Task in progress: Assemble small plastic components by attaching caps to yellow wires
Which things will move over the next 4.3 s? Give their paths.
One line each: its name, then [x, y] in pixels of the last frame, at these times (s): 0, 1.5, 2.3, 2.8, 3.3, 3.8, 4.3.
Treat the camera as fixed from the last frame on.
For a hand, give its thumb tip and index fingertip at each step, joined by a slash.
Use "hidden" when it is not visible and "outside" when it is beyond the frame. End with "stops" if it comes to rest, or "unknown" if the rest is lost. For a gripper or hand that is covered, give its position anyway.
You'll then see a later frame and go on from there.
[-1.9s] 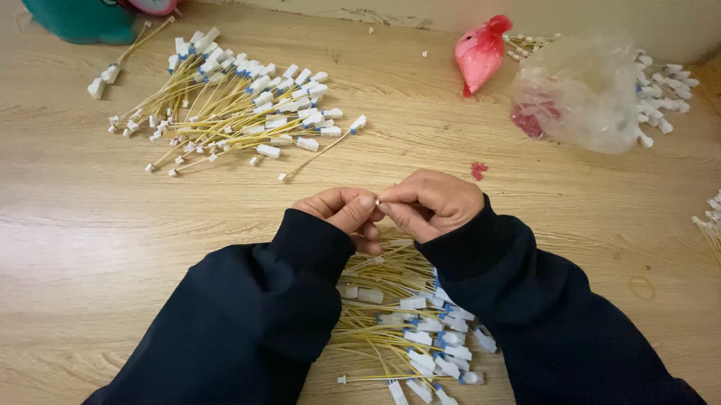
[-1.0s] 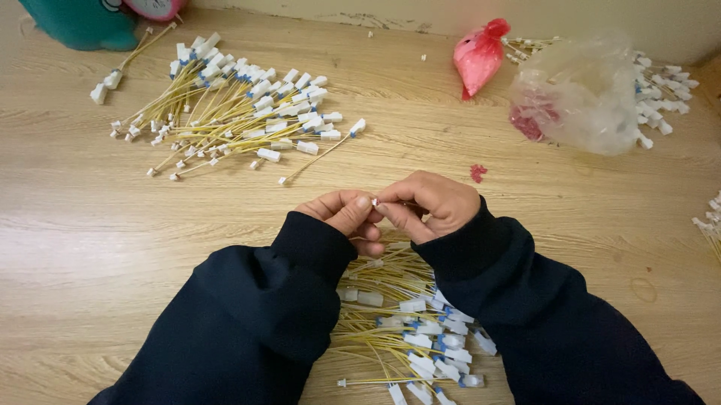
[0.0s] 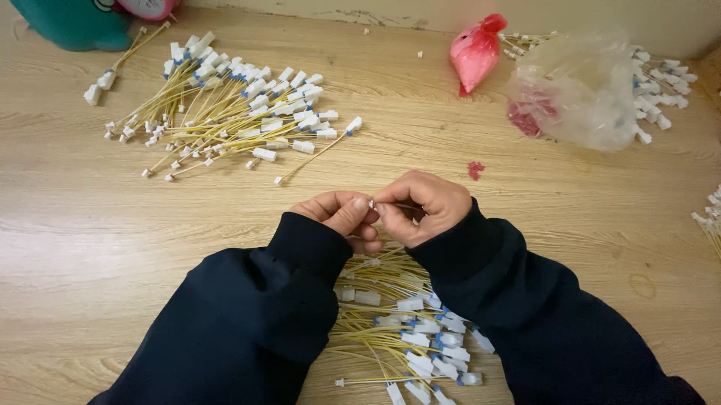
yellow wire with white connectors: [412, 208] [413, 211] [383, 188] [330, 162] stops
yellow wire with white connectors: hidden hidden hidden hidden [397, 249] [400, 246] [405, 237]
left hand: [365, 200]/[370, 205] [369, 204]/[372, 203] [324, 173]/[329, 176] [330, 180]/[318, 159] [353, 206]/[353, 184] [356, 205]/[359, 190] [347, 188]/[361, 191]
right hand: [382, 205]/[375, 198] [379, 204]/[374, 201] [389, 182]/[382, 175] [393, 239]/[395, 233] [420, 257]/[420, 247] [423, 250]/[422, 234] [433, 228]/[433, 224]

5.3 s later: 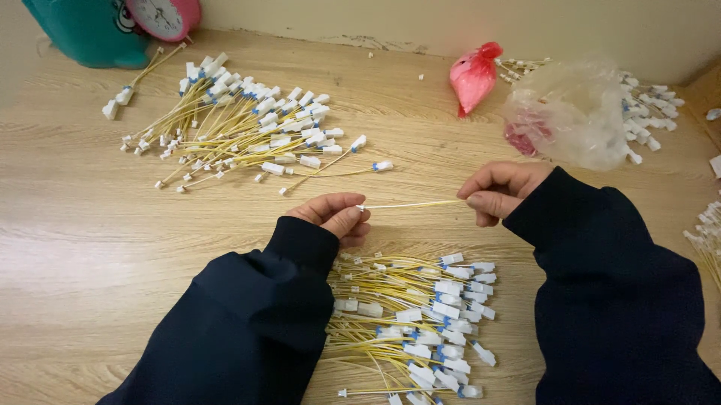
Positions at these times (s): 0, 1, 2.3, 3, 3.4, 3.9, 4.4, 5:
yellow wire with white connectors: [422, 204] [404, 215] stops
left hand: [358, 211]/[359, 201] [362, 215]/[358, 214] [352, 212]/[349, 214] [353, 211]/[349, 215] [356, 212]/[350, 215] [357, 212]/[351, 215] [357, 214]/[352, 218] [365, 213]/[367, 209]
right hand: [471, 199]/[465, 194] [445, 182]/[440, 175] [482, 189]/[477, 184] [475, 189]/[477, 186] [485, 189]/[481, 180] [492, 192]/[486, 186] [481, 193]/[482, 190] [369, 213]/[383, 221]

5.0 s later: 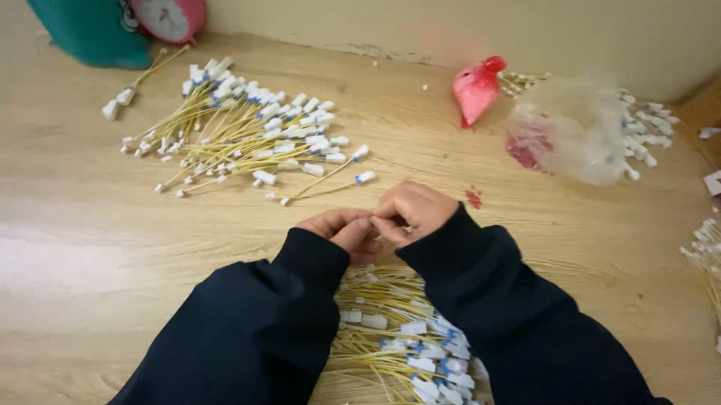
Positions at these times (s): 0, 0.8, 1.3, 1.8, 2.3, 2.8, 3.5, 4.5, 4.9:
left hand: [368, 223]/[370, 218] [370, 220]/[372, 218] [373, 217]/[377, 215] [364, 219]/[367, 216] [361, 216]/[363, 211] [360, 217]/[356, 202] [367, 222]/[357, 204] [366, 221]/[356, 199] [367, 221]/[361, 199]
right hand: [373, 223]/[386, 232] [378, 226]/[371, 220] [372, 226]/[376, 239] [376, 223]/[373, 232] [382, 216]/[372, 210] [382, 219]/[375, 223] [379, 223]/[369, 221] [379, 222]/[374, 210] [376, 223]/[372, 211]

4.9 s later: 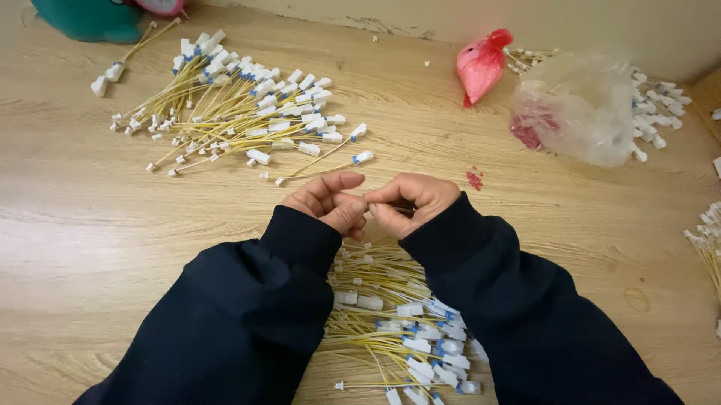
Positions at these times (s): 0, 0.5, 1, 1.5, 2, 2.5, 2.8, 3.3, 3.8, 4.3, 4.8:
yellow wire with white connectors: [406, 208] [405, 204] [349, 170] stops
yellow wire with white connectors: hidden hidden [398, 249] [397, 252] [403, 250] [454, 201] [445, 210] [440, 207] [409, 218] [403, 213] [406, 218]
left hand: [363, 203]/[357, 181] [365, 202]/[357, 175] [304, 169]/[290, 153] [377, 228]/[384, 209] [373, 215]/[382, 206] [368, 208]/[385, 207] [372, 214]/[375, 183] [368, 207]/[372, 202] [356, 204]/[356, 193] stops
right hand: [372, 205]/[368, 193] [371, 200]/[369, 190] [444, 225]/[436, 213] [437, 258]/[440, 249] [449, 264]/[448, 254] [509, 224]/[505, 202] [498, 228]/[494, 209] [498, 223]/[488, 207] [504, 194]/[500, 177] [492, 177]/[484, 164] [489, 179]/[487, 171]

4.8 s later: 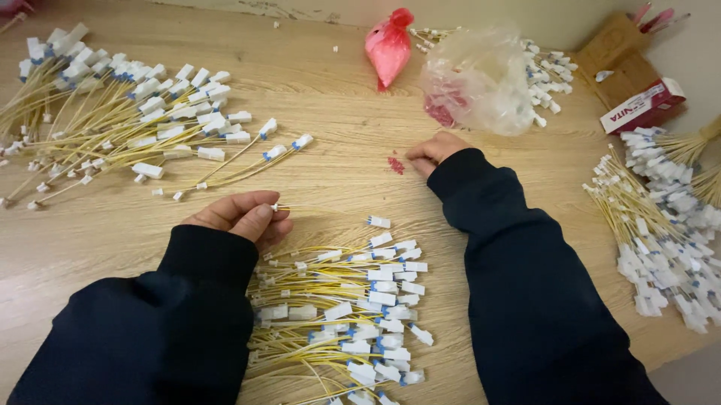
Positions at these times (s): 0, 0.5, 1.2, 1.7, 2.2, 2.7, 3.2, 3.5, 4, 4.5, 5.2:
yellow wire with white connectors: [330, 214] [330, 215] [332, 207] [329, 211] [328, 225] [319, 234] [335, 224] [334, 217] [331, 217] [331, 220] [325, 225]
left hand: [268, 209]/[273, 197] [267, 206]/[271, 197] [275, 208]/[279, 197] [284, 209]/[286, 200] [285, 211]/[291, 200] [286, 211]/[290, 205] [291, 212]/[293, 211] [286, 208]/[291, 201] [280, 204]/[288, 201] [279, 205]/[287, 210] [283, 205]/[288, 213]
right hand: [413, 160]/[409, 154] [411, 160]/[418, 160] [419, 147]/[415, 144] [316, 192]/[312, 184] [301, 208]/[287, 186] [285, 215]/[278, 207] [296, 216]/[283, 210] [296, 209]/[291, 200] [293, 214]/[290, 210] [295, 213]/[289, 210] [287, 215]/[280, 213]

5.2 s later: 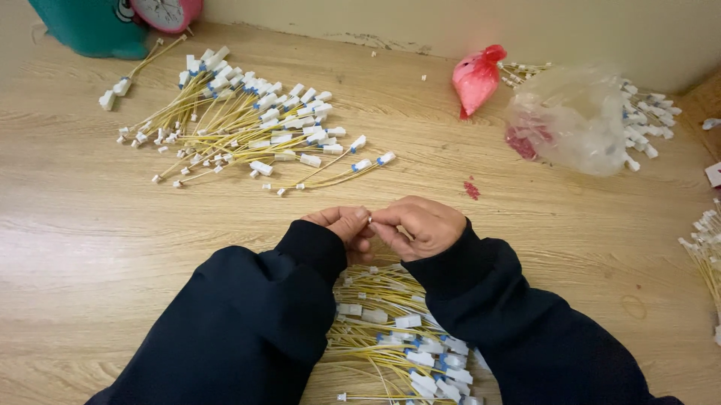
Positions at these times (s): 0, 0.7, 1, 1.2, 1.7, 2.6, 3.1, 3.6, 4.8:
yellow wire with white connectors: [406, 234] [400, 225] [400, 228] [403, 230] [404, 221] [382, 202] [362, 175] stops
yellow wire with white connectors: hidden hidden hidden hidden hidden hidden [391, 269] [422, 218] [420, 203]
left hand: [366, 212]/[368, 219] [361, 208]/[366, 216] [362, 208]/[364, 219] [363, 211]/[364, 219] [365, 210]/[369, 218] [329, 189]/[328, 190] [351, 206]/[342, 186] [367, 210]/[383, 217] [356, 211]/[361, 214]
right hand: [375, 220]/[371, 217] [376, 216]/[369, 210] [376, 217]/[370, 212] [376, 216]/[366, 212] [378, 218]/[373, 206] [402, 210]/[401, 205] [423, 269]/[427, 262] [444, 214]/[444, 206] [446, 205]/[451, 201]

